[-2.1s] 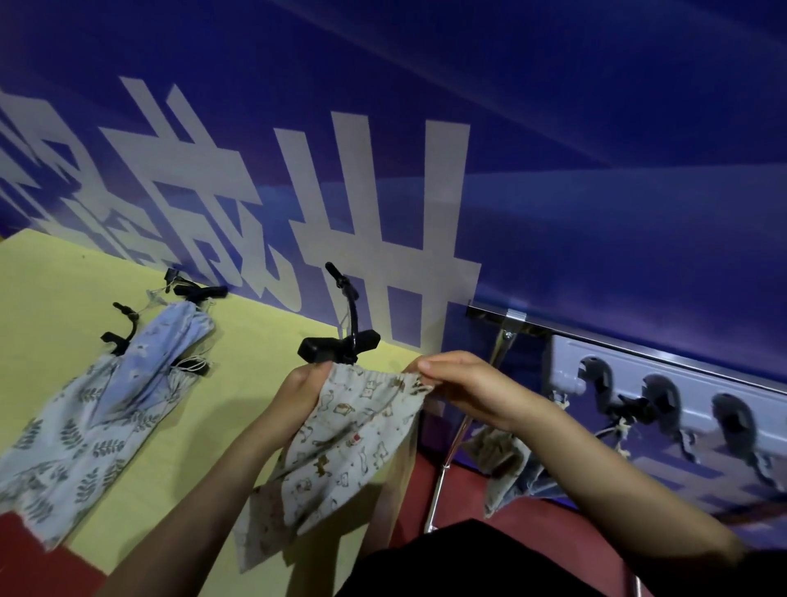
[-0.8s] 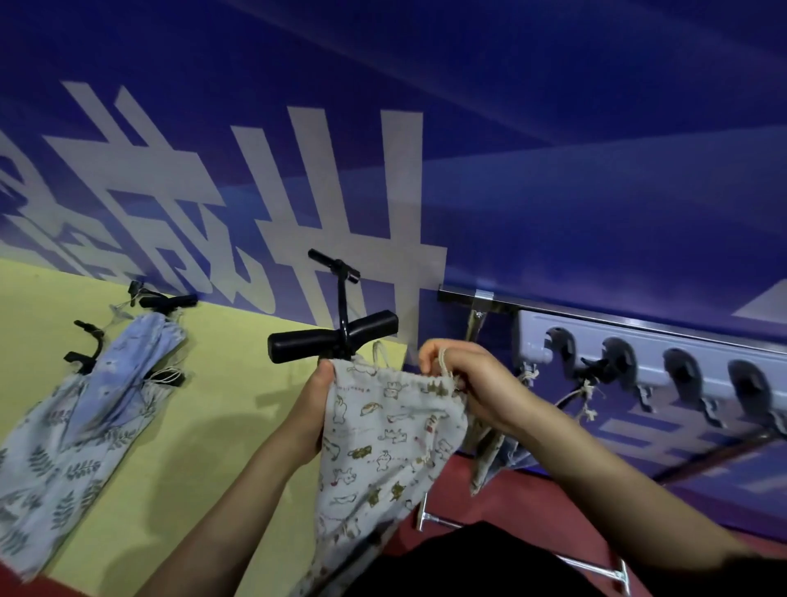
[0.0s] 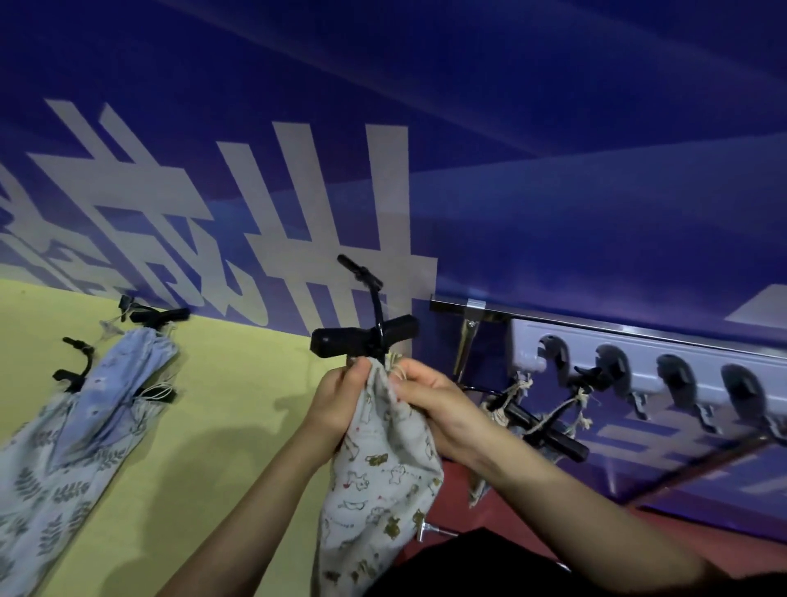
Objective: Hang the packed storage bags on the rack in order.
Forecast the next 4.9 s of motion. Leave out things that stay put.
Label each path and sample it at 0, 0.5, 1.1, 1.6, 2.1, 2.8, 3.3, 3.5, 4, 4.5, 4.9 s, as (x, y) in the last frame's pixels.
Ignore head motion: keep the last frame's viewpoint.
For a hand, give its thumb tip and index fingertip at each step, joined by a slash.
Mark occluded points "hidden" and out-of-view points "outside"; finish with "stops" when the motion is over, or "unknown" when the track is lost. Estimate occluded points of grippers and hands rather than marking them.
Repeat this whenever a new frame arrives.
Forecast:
white animal-print drawstring bag with pump: (379, 462) (375, 454) (378, 451) (485, 447) (511, 522) outside outside (621, 571) (645, 512) (649, 497) (649, 492)
left hand: (359, 354)/(379, 382) (343, 356)/(370, 379) (397, 355)/(413, 381) (466, 406)/(467, 378) (493, 444)/(488, 417) (606, 520)/(623, 490) (651, 527)/(643, 542) (641, 490)/(647, 510) (623, 445)/(628, 460) (628, 417)/(628, 430) (638, 449)/(640, 462)
right hand: (380, 379)/(392, 385) (431, 352)/(442, 357) (447, 349)/(450, 356) (465, 342)/(465, 342) (564, 379)/(581, 382) (647, 516)/(635, 493) (659, 537)/(683, 572) (674, 497)/(692, 530) (644, 431)/(648, 452) (649, 414)/(656, 430) (657, 432)/(654, 448)

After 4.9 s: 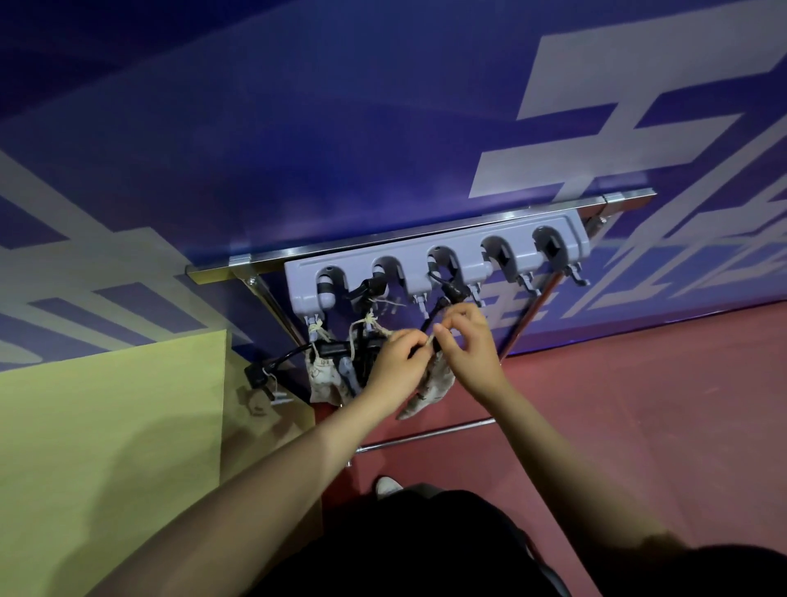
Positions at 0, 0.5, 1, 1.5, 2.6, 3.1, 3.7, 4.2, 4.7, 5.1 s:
white animal-print drawstring bag with pump: (434, 384) (434, 396) (429, 339) (437, 376) (442, 341) stops
cream patterned drawstring bag with pump: (325, 378) (325, 378) (325, 378) (325, 378) (319, 355) (308, 359) (327, 368) (328, 386) (350, 390) (329, 384)
light blue drawstring bag with pump: (355, 367) (355, 367) (355, 367) hidden (380, 389) (369, 397) (378, 367) (371, 378) (376, 376) (365, 385)
left hand: (431, 345)/(429, 358) (415, 323)/(418, 331) (410, 316)/(417, 321) (383, 356)/(397, 353) (335, 344)/(340, 354) (315, 353)/(324, 359) (358, 375)/(356, 368) (325, 355)/(310, 347) (337, 371)/(343, 377) (294, 400)/(306, 392)
right hand: (437, 326)/(439, 340) (435, 309)/(434, 324) (431, 306)/(435, 321) (437, 322)/(443, 329) (366, 373)/(373, 358) (379, 348)/(390, 369) (390, 337)/(378, 352) (381, 349)/(386, 351) (387, 364)/(385, 360) (350, 402)/(336, 402)

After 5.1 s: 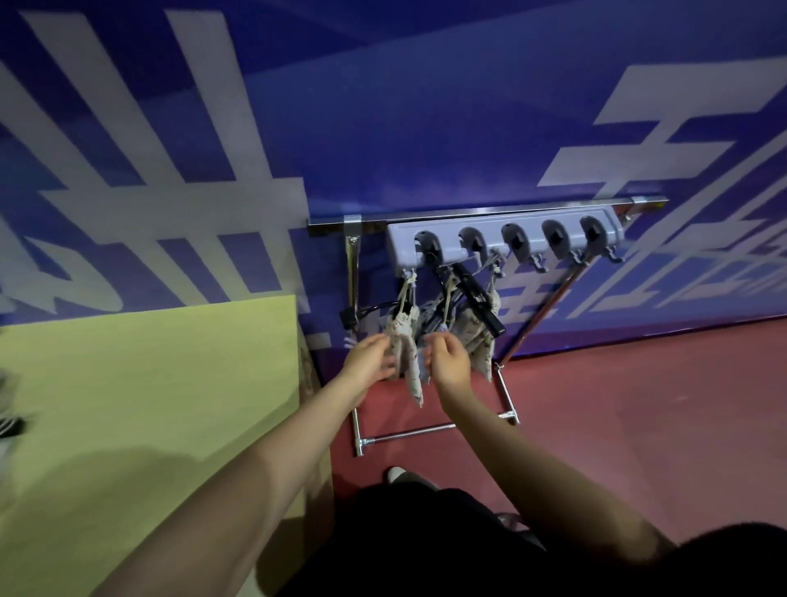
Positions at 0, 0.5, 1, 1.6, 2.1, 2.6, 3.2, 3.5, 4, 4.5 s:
blue floral drawstring bag with pump: hidden outside outside outside outside outside (27, 500) (30, 511) (19, 508) (34, 502)
left hand: (388, 339)/(393, 336) (73, 390)/(92, 374) outside outside outside outside outside/(8, 394) outside/(21, 394) outside outside/(28, 397)
right hand: (438, 342)/(425, 342) (177, 374)/(159, 388) outside outside outside (11, 355)/outside (42, 366)/(34, 356) (59, 404)/(33, 382) (70, 373)/(74, 388) (72, 372)/(72, 370)

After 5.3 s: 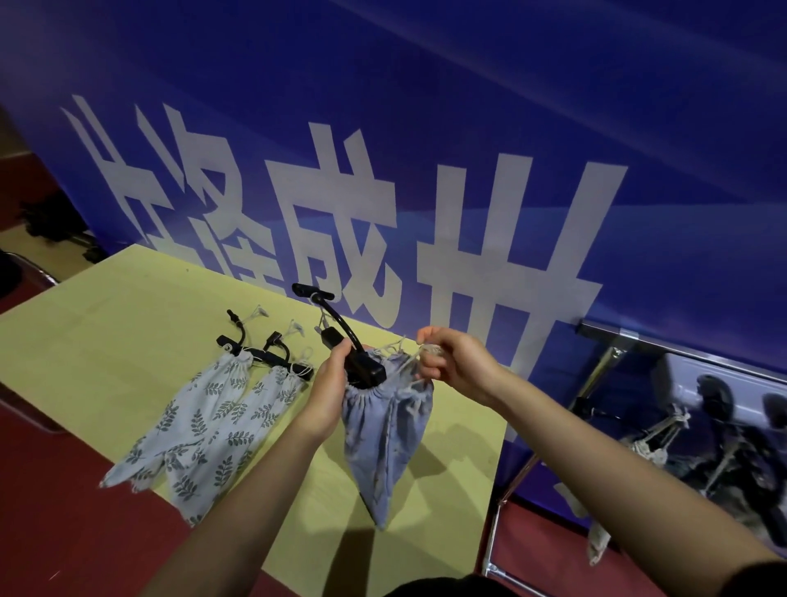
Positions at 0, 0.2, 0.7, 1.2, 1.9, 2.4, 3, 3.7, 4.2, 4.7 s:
blue floral drawstring bag with pump: (385, 425) (382, 421) (378, 426) (380, 429) (378, 428) (380, 433) (447, 444) (758, 575) outside outside
left hand: (348, 343)/(377, 355) (341, 340)/(370, 354) (338, 340)/(372, 352) (347, 337)/(374, 356) (345, 346)/(371, 364) (362, 350)/(379, 367) (418, 359)/(435, 380) (632, 463)/(647, 483) outside outside
right hand: (428, 342)/(419, 346) (419, 344)/(402, 329) (367, 341)/(384, 343) (380, 354)/(380, 359) (385, 336)/(385, 347) (384, 330)/(407, 340) (472, 334)/(477, 348) (711, 491)/(736, 500) outside outside

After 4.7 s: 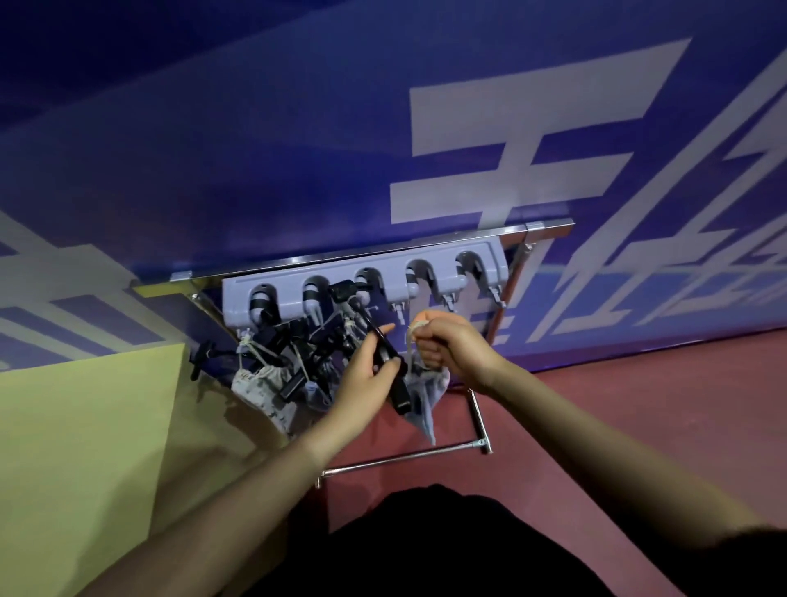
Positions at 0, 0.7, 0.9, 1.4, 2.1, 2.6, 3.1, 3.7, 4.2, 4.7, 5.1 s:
blue floral drawstring bag with pump: (422, 388) (414, 366) (422, 362) (414, 367) (413, 352) (414, 361) (423, 376) (408, 350) (403, 371) (358, 389) hidden
left hand: (395, 358)/(399, 327) (394, 328)/(390, 316) (398, 324)/(395, 315) (394, 313)/(403, 314) (392, 315)/(396, 310) (393, 311)/(398, 319) (384, 322)/(402, 313) (392, 316)/(398, 321) (383, 311)/(396, 312) (116, 311)/(142, 316) outside
right hand: (415, 335)/(421, 341) (397, 311)/(401, 318) (402, 313)/(405, 321) (408, 303)/(409, 313) (403, 307)/(401, 313) (408, 304)/(405, 298) (407, 327)/(401, 323) (406, 308)/(400, 305) (412, 282)/(404, 282) (158, 276)/(146, 296) outside

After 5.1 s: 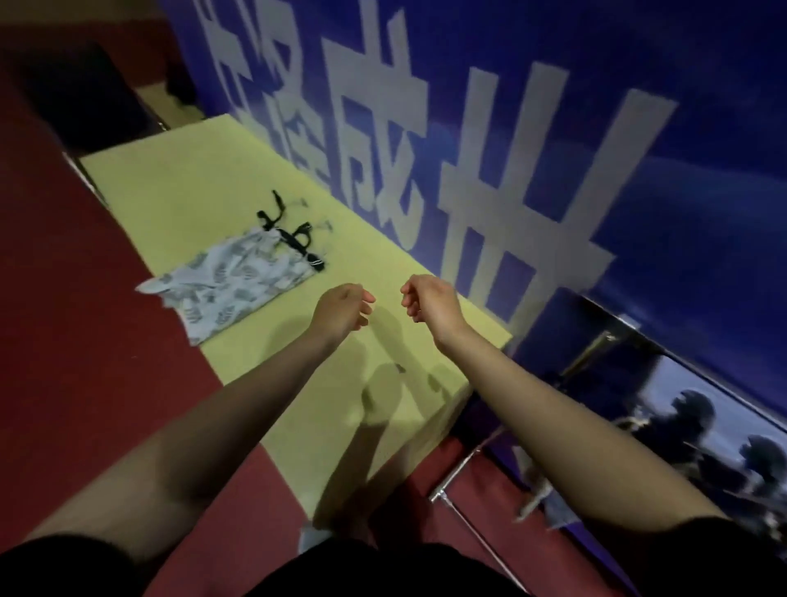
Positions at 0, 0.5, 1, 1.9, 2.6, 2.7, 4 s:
white leaf-print drawstring bag with pump: (252, 293) (252, 293) (262, 289) (291, 294) (344, 335) (353, 342) (402, 370)
left hand: (357, 291)/(373, 304) (201, 275)/(205, 286) (251, 263)/(251, 278) (311, 210)/(322, 223) (379, 272)/(389, 268) (388, 277)/(395, 273) (447, 304)/(453, 299)
right hand: (415, 287)/(404, 295) (277, 295)/(268, 302) (281, 273)/(282, 282) (306, 226)/(326, 214) (397, 249)/(398, 265) (403, 254)/(403, 271) (463, 282)/(461, 300)

